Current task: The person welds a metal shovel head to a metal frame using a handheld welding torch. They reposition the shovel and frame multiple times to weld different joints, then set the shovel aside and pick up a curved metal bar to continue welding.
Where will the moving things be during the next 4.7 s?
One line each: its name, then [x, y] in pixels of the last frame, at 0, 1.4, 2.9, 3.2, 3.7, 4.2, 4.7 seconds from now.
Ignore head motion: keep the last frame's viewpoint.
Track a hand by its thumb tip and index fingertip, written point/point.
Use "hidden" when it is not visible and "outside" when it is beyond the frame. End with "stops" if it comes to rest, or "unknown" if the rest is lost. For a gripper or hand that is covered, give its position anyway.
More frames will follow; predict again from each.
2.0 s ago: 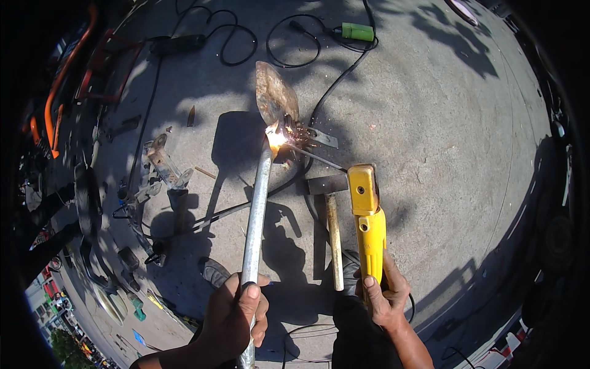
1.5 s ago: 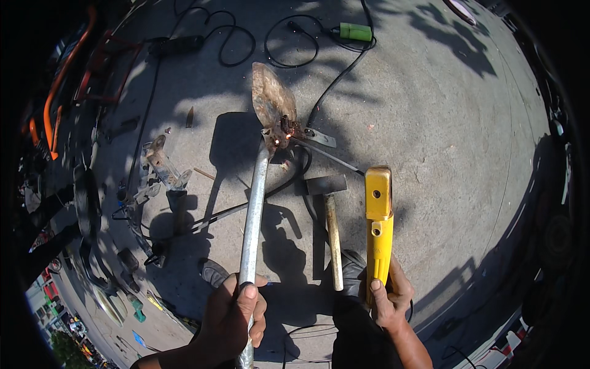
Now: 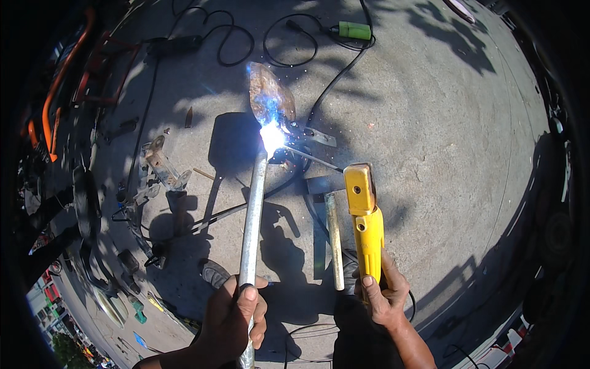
yellow welding electrode holder: [366, 222] [364, 222] [371, 224] [364, 225] [359, 223] [358, 223] [357, 235]
left hand: [251, 283]/[261, 289] [248, 283]/[257, 290] [242, 283]/[253, 290] [238, 285]/[251, 290] [241, 287]/[253, 291] stops

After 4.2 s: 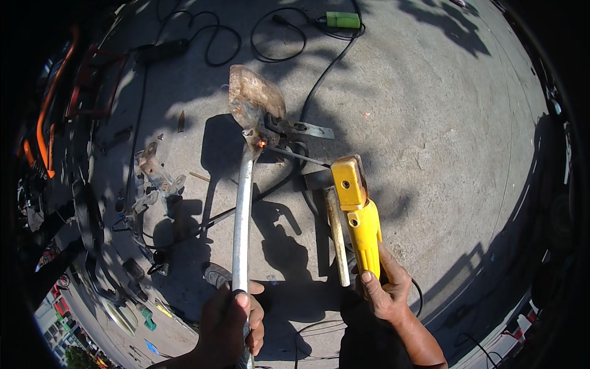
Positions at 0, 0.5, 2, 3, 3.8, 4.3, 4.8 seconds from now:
yellow welding electrode holder: [360, 217] [359, 229] [365, 221] [383, 226] [368, 224] stops
right hand: [363, 274]/[371, 242] [362, 277]/[380, 243] [364, 278]/[377, 245] [374, 281]/[383, 247] [366, 279]/[377, 248] stops

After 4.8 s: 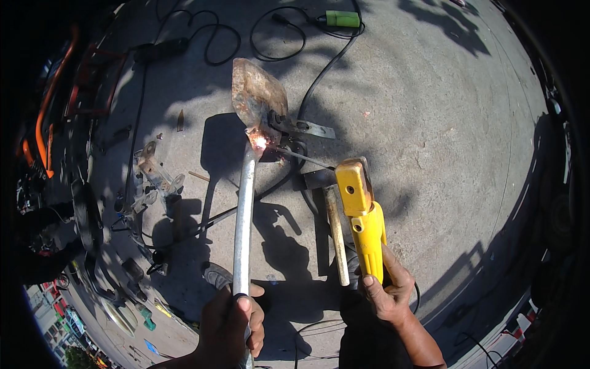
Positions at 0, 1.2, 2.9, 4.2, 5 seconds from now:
yellow welding electrode holder: [364, 220] [368, 223] [368, 223] [362, 223] [377, 229]

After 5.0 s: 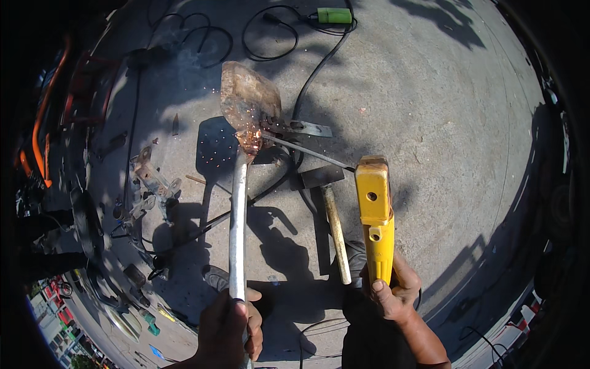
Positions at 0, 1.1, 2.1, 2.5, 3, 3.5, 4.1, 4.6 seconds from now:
rusty shovel with metal pipe handle and attached clamp: [242, 161] [240, 162] [232, 166] [235, 167] [235, 168] [234, 169] [228, 174] [219, 197]
yellow welding electrode holder: [378, 226] [370, 224] [363, 225] [360, 225] [357, 224] [358, 225] [368, 229] [370, 244]
left hand: [238, 301]/[254, 302] [233, 300]/[255, 301] [208, 297]/[242, 297] [218, 301]/[248, 302] [219, 302]/[250, 303] [219, 303]/[249, 301] [218, 314]/[238, 308] [212, 343]/[236, 336]
right hand: [371, 281]/[378, 246] [370, 280]/[381, 245] [365, 282]/[376, 246] [363, 281]/[374, 245] [362, 280]/[372, 244] [361, 282]/[372, 246] [369, 283]/[378, 249] [376, 295]/[383, 256]

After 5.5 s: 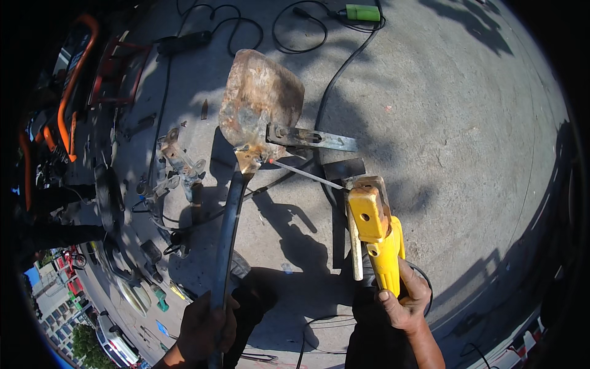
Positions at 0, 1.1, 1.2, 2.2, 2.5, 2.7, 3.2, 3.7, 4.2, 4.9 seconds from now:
rusty shovel with metal pipe handle and attached clamp: [242, 177] [303, 212] [301, 214] [293, 215] [281, 218] [270, 220] [273, 215] [316, 202] [296, 202] [290, 212]
yellow welding electrode holder: [380, 241] [455, 266] [447, 264] [427, 265] [430, 268] [428, 269] [418, 265] [433, 258] [434, 269] [457, 273]
left hand: [218, 308]/[235, 306] [218, 306]/[209, 283] [209, 306]/[202, 281] [206, 302]/[196, 281] [206, 302]/[193, 282] [204, 299]/[190, 282] [210, 292]/[199, 278] [258, 270]/[253, 262] [257, 269]/[251, 261] [254, 274]/[250, 264]
right hand: [380, 293]/[393, 255] [438, 312]/[427, 292] [430, 311]/[421, 294] [415, 310]/[409, 291] [419, 313]/[407, 292] [420, 313]/[407, 295] [411, 312]/[404, 286] [423, 304]/[420, 282] [427, 308]/[418, 287] [450, 311]/[432, 299]

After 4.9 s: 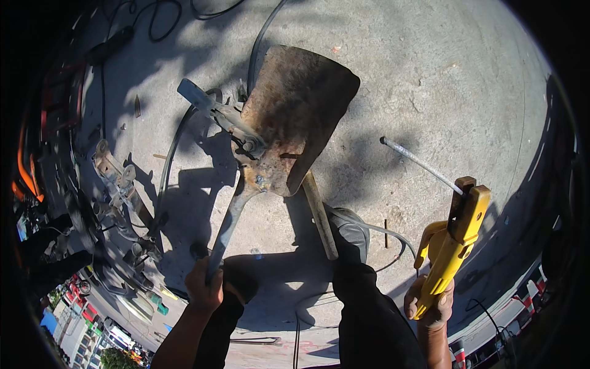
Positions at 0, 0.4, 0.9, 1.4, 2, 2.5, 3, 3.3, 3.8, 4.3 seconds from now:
rusty shovel with metal pipe handle and attached clamp: [243, 193] [232, 182] [99, 201] [114, 211] [132, 229] [142, 224] [143, 223] [146, 222] stops
yellow welding electrode holder: [452, 247] [458, 238] [465, 201] [330, 223] [303, 222] [297, 216] [297, 215] [295, 215] [292, 216] [312, 209]
left hand: [218, 271]/[212, 260] [214, 278]/[211, 273] [157, 354]/[174, 338] [146, 346]/[173, 345] [154, 341]/[181, 351] [158, 347]/[189, 355] stops
right hand: [446, 298]/[423, 280] [452, 287]/[431, 273] [431, 336]/[414, 259] [341, 316]/[356, 251] [324, 297]/[332, 249] [323, 297]/[327, 246] [325, 294]/[328, 245] [322, 293]/[325, 245] [319, 297]/[323, 245] [332, 294]/[335, 242]

